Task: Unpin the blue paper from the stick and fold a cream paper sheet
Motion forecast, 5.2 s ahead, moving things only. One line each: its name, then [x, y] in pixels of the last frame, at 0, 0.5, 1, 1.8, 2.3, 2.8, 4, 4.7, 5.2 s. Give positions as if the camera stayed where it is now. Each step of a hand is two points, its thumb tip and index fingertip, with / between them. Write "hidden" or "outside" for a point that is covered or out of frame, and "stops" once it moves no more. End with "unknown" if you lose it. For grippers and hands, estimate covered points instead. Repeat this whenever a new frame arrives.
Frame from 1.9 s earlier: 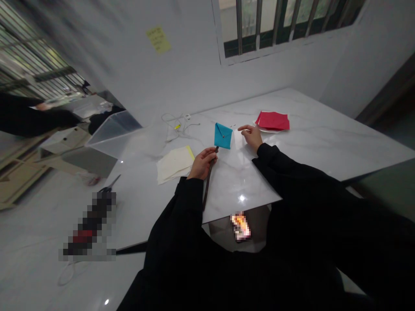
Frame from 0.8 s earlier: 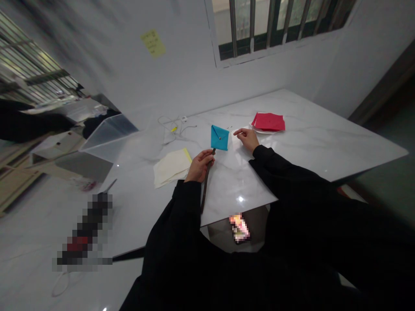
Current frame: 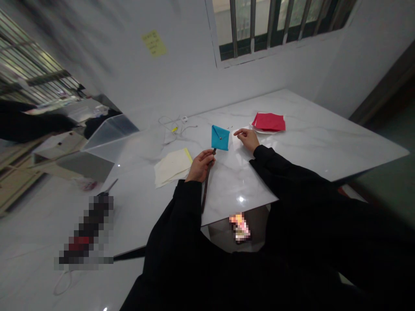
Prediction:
right hand: [239, 136]/[235, 136] [239, 136]/[234, 136] [239, 137]/[234, 135] [239, 137]/[234, 134] [239, 142]/[236, 142] [236, 147]/[234, 151] [237, 145]/[233, 147] stops

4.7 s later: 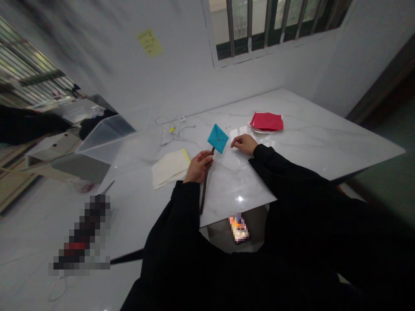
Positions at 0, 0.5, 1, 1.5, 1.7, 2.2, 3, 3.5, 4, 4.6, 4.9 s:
right hand: [235, 145]/[232, 147] [235, 145]/[232, 147] [236, 144]/[232, 145] [232, 149]/[231, 153] [233, 147]/[231, 152] [233, 145]/[232, 130] [231, 149]/[230, 154] [233, 145]/[230, 141] [232, 147]/[230, 151] stops

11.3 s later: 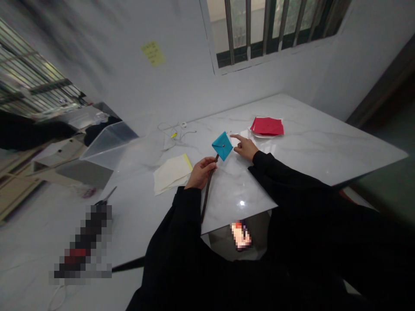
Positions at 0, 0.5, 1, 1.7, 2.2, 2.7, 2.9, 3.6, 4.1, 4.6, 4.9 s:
right hand: [236, 149]/[231, 145] [236, 149]/[235, 153] [237, 149]/[235, 153] [237, 148]/[230, 142] [234, 152]/[232, 157] [233, 155]/[231, 159] [235, 150]/[232, 152] stops

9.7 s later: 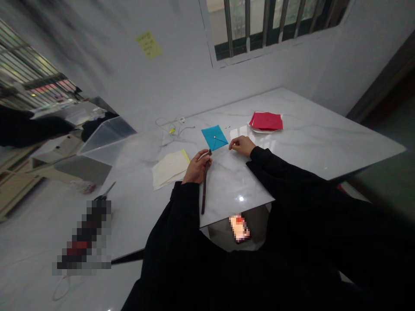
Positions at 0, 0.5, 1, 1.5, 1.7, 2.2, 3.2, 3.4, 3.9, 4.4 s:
blue paper pinwheel on a brown stick: [215, 138] [214, 139] [214, 139] [214, 140] [215, 139] [211, 138] [198, 133] [200, 135] [203, 142] [199, 144]
left hand: [211, 157]/[208, 151] [211, 157]/[207, 151] [211, 157]/[208, 151] [210, 157]/[207, 151] [211, 157]/[208, 152] [209, 156]/[206, 152] [202, 153]/[198, 147] [205, 154]/[201, 147] [200, 147]/[199, 144] unknown
right hand: [233, 147]/[230, 149] [233, 147]/[229, 149] [233, 146]/[229, 149] [235, 145]/[230, 145] [236, 143]/[233, 133] [229, 151]/[226, 154] [220, 163]/[217, 164] [207, 166]/[210, 172] [201, 174]/[207, 180] [202, 181]/[208, 186]

